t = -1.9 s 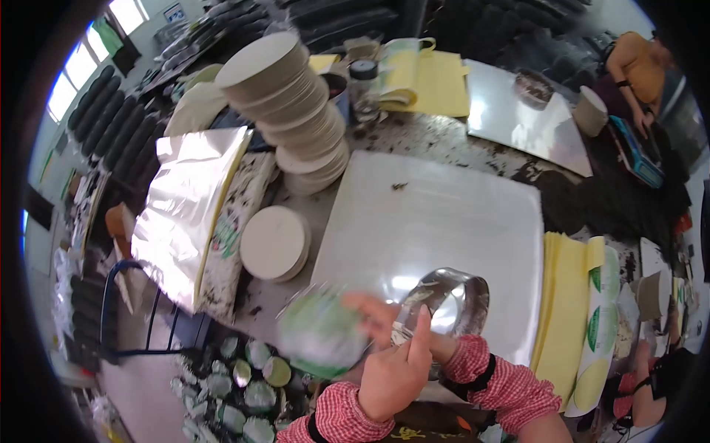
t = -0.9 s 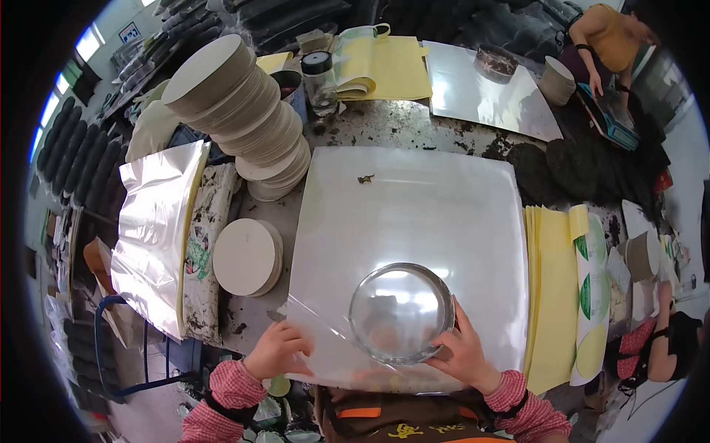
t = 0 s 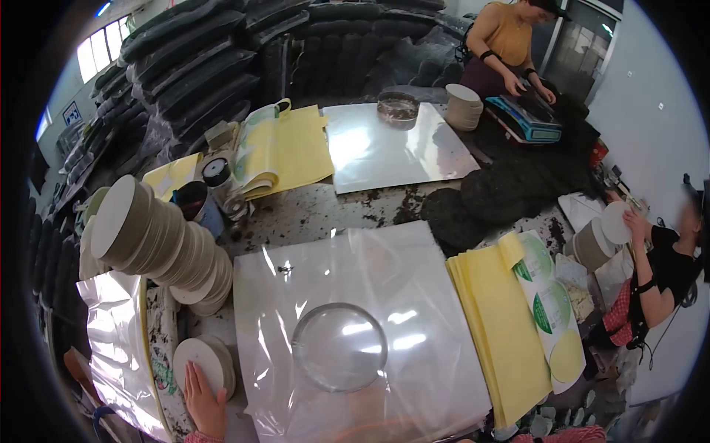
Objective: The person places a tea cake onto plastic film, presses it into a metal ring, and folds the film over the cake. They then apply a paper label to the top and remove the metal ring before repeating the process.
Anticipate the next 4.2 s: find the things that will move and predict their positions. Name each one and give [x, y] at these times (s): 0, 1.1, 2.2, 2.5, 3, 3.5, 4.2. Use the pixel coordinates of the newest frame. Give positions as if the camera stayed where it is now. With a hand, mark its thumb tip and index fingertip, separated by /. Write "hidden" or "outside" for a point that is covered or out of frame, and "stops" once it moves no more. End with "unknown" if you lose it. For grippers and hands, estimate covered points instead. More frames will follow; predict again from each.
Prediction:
clear plastic film sheet: [353, 332] [348, 339] [348, 339] [348, 339] [348, 339] [348, 339] [345, 347]
round cardboard disc: [200, 370] [226, 359] hidden hidden hidden hidden hidden
dark round tea cake: [496, 195] [503, 184] [334, 353] [332, 350] [337, 353] stops
left hand: [220, 389]/[195, 366] [230, 394]/[225, 374] [306, 354]/[295, 328] [307, 357]/[297, 328] [324, 367]/[316, 326] [324, 366]/[323, 345] [254, 401]/[248, 391]
right hand: outside [503, 209]/[503, 185] [350, 404]/[333, 384] [342, 354]/[339, 348] [335, 387]/[324, 326] [345, 360]/[340, 341] [440, 383]/[443, 357]

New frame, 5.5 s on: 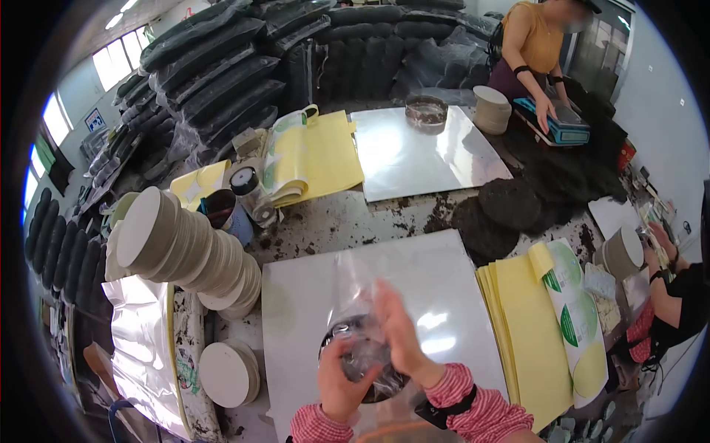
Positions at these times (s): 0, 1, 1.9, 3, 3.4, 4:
metal ring: [364, 358] [364, 358] [364, 358] [378, 358] [399, 407] [363, 420]
clear plastic film sheet: [364, 338] [379, 372] [374, 361] [374, 361] [333, 379] hidden
dark round tea cake: [364, 358] [373, 362] [373, 362] [373, 362] [331, 381] hidden
round green paper label: [578, 320] [578, 320] [650, 300] [377, 356] [339, 373] hidden
clear plastic film sheet: hidden hidden hidden hidden [327, 377] [341, 380]
left hand: [382, 369]/[351, 341] [384, 377]/[379, 343] [387, 374]/[381, 338] [334, 366]/[328, 351] [398, 427]/[390, 414] [298, 435]/[293, 431]
right hand: [382, 320]/[376, 291] [394, 359]/[394, 353] [647, 311]/[646, 302] [350, 385]/[336, 349] [342, 397]/[345, 348] outside/[391, 409]

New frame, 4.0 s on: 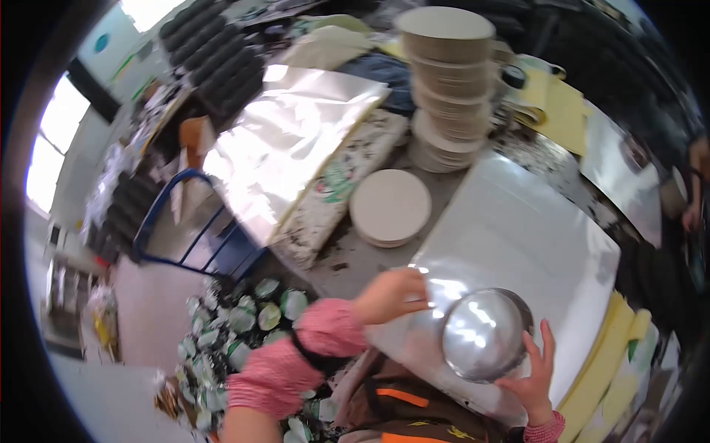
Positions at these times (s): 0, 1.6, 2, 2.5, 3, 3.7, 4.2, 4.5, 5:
metal ring: [488, 334] [544, 283] stops
round cardboard disc: [389, 205] [392, 202] [391, 201] [538, 283] hidden hidden hidden hidden hidden
dark round tea cake: hidden [675, 276] [672, 277] [668, 273] [572, 284] [549, 273] [544, 283] stops
left hand: [425, 310]/[422, 302] [393, 237]/[401, 211] [395, 231]/[399, 206] [527, 323]/[553, 293] [527, 282]/[541, 268] [518, 269]/[524, 242] [516, 267]/[530, 246] [501, 307]/[535, 251] [520, 302]/[540, 273]
right hand: [495, 374]/[525, 338] [512, 423]/[517, 413] [655, 301]/[668, 280] [679, 287]/[688, 276] [575, 341]/[579, 318] [548, 315]/[557, 293] [519, 307]/[541, 261] [512, 308]/[536, 260] [540, 297]/[550, 269]

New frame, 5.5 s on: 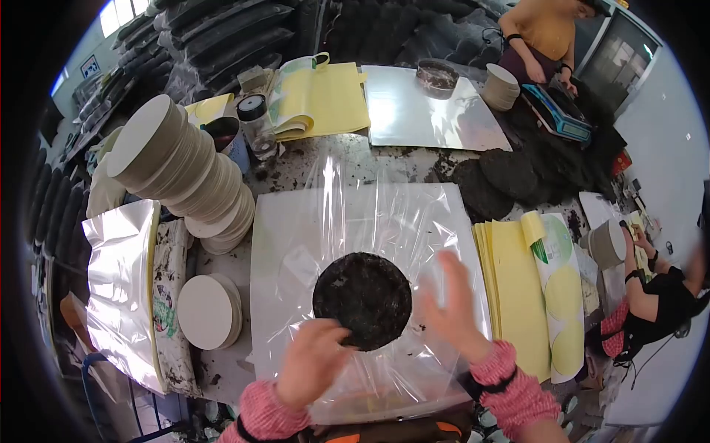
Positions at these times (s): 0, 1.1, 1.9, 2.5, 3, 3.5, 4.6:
clear plastic film sheet: [364, 299] [358, 283] [368, 293] [367, 314] [368, 308] stops
round green paper label: [552, 240] [552, 240] [552, 240] [552, 240] [552, 240] [556, 240] [594, 170]
left hand: [338, 344]/[329, 331] [367, 346]/[352, 325] [382, 319]/[363, 275] [369, 314]/[356, 285] [376, 322]/[369, 283] [383, 320]/[373, 281] [380, 317]/[370, 280]
right hand: [428, 292]/[443, 257] [385, 301]/[378, 286] [398, 298]/[398, 271] [366, 283]/[360, 274] [375, 298]/[374, 290] [521, 255]/[522, 249] [575, 223]/[571, 201]

